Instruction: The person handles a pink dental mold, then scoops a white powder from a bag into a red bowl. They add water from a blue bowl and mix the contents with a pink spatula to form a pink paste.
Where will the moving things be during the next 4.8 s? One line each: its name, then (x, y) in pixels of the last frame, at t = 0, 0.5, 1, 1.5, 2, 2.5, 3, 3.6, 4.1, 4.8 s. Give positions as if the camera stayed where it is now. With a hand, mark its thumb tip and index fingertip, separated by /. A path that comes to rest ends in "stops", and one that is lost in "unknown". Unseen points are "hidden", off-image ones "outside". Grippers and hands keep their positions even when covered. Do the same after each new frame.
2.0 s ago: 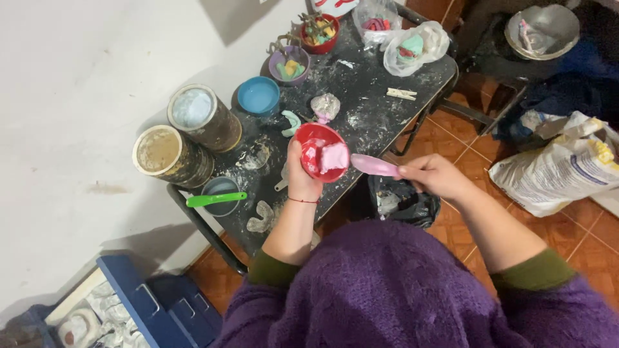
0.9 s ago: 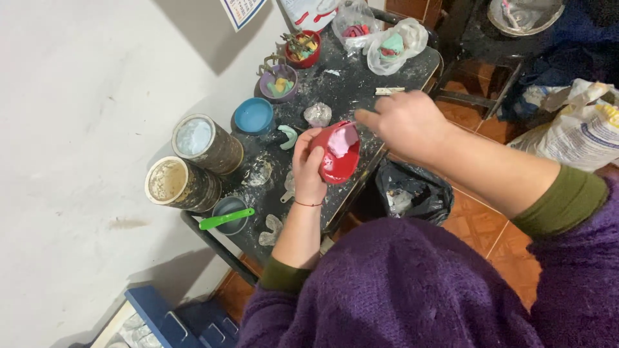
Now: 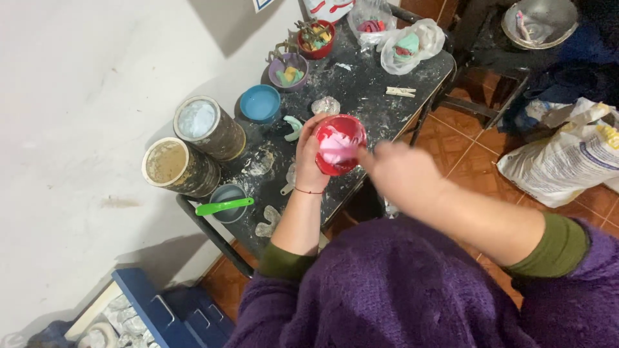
red mixing bowl: (339, 145) (336, 146) (333, 145) (333, 141) (324, 143) (336, 160) (333, 167) stops
pink spatula: (348, 153) (344, 155) (346, 149) (351, 127) (353, 162) (391, 151) (395, 145) (382, 146) (348, 136) (373, 134)
perforated metal dental impression tray: hidden hidden hidden hidden hidden (302, 154) (302, 154) (288, 151) (323, 153) (345, 156)
left hand: (313, 138)/(324, 117) (322, 135)/(322, 113) (325, 131)/(323, 113) (331, 131)/(327, 108) (324, 145)/(323, 122) (316, 156)/(327, 142) (290, 166)/(289, 156) (293, 159)/(286, 145) (314, 165)/(307, 138) (358, 179)/(321, 131)
right hand: (379, 171)/(359, 149) (378, 168)/(361, 146) (379, 158)/(363, 139) (384, 130)/(365, 116) (359, 169)/(355, 159) (400, 162)/(388, 168) (407, 156)/(398, 160) (392, 157)/(384, 160) (347, 152)/(344, 150) (368, 154)/(369, 156)

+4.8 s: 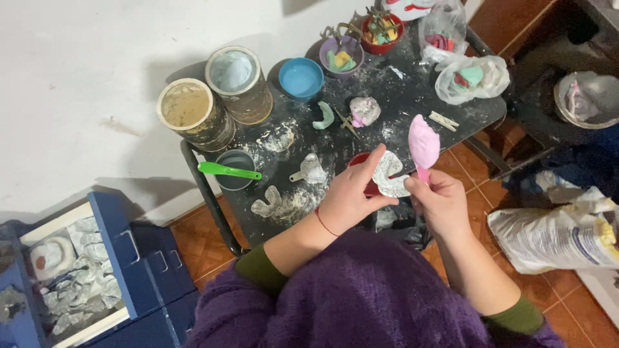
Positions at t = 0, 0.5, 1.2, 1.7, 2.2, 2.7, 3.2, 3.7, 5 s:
pink spatula: (423, 164) (440, 165) (423, 188) (427, 171) (419, 165) (412, 172) (422, 176) (429, 181) (419, 189)
perforated metal dental impression tray: (389, 175) (389, 168) (398, 171) (396, 164) (400, 171) (406, 176) (406, 198) (399, 202) (380, 173)
left hand: (396, 203)/(381, 143) (399, 196)/(380, 137) (405, 204)/(398, 144) (399, 194)/(396, 137) (403, 195)/(397, 131) (403, 206)/(402, 136) (403, 230)/(413, 153) (395, 240)/(408, 166) (384, 210)/(377, 142)
right hand: (410, 182)/(409, 183) (447, 182)/(444, 162) (419, 201)/(427, 178) (446, 189)/(439, 165) (454, 171)/(440, 156) (451, 177)/(433, 160) (445, 177)/(433, 166) (452, 184)/(442, 174) (448, 201)/(436, 189)

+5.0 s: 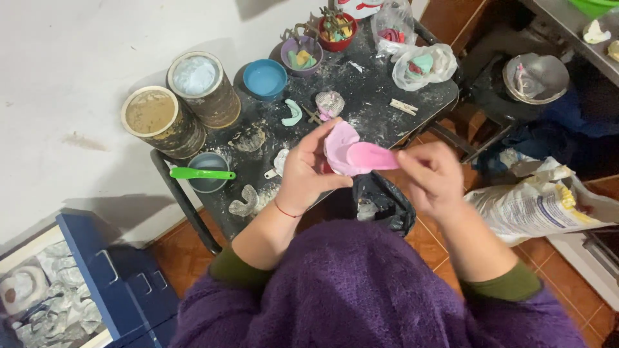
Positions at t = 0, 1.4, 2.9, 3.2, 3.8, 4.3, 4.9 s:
pink spatula: (381, 159) (381, 160) (366, 165) (340, 167) stops
perforated metal dental impression tray: (344, 150) (350, 162) (331, 141) (323, 141) (359, 183) (370, 181) (410, 154)
left hand: (352, 183)/(339, 121) (349, 194)/(350, 131) (341, 172)/(324, 115) (333, 173)/(315, 113) (354, 221)/(365, 145) (365, 217)/(375, 144) (377, 197)/(371, 156)
right hand: (410, 170)/(397, 157) (393, 180)/(388, 161) (380, 185)/(376, 167) (356, 175)/(346, 164) (374, 226)/(404, 131) (384, 220)/(418, 127) (417, 192)/(462, 107)

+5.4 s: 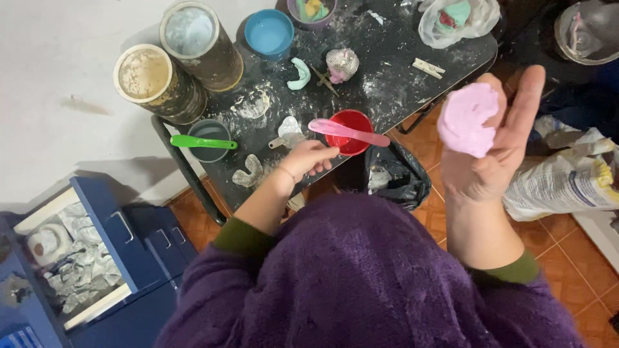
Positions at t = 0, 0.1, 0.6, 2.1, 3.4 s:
perforated metal dental impression tray: (468, 120) (455, 124) (445, 138) (477, 118) (480, 124)
bunch of green and yellow dental casts on metal frames: (311, 9) (311, 9) (311, 9) outside outside
left hand: (336, 150)/(331, 155) (336, 143)/(332, 152) (324, 152)/(326, 159) outside outside
right hand: (473, 163)/(533, 70) (461, 166)/(521, 72) (454, 177)/(498, 100) (500, 147)/(516, 76) (501, 152)/(522, 82)

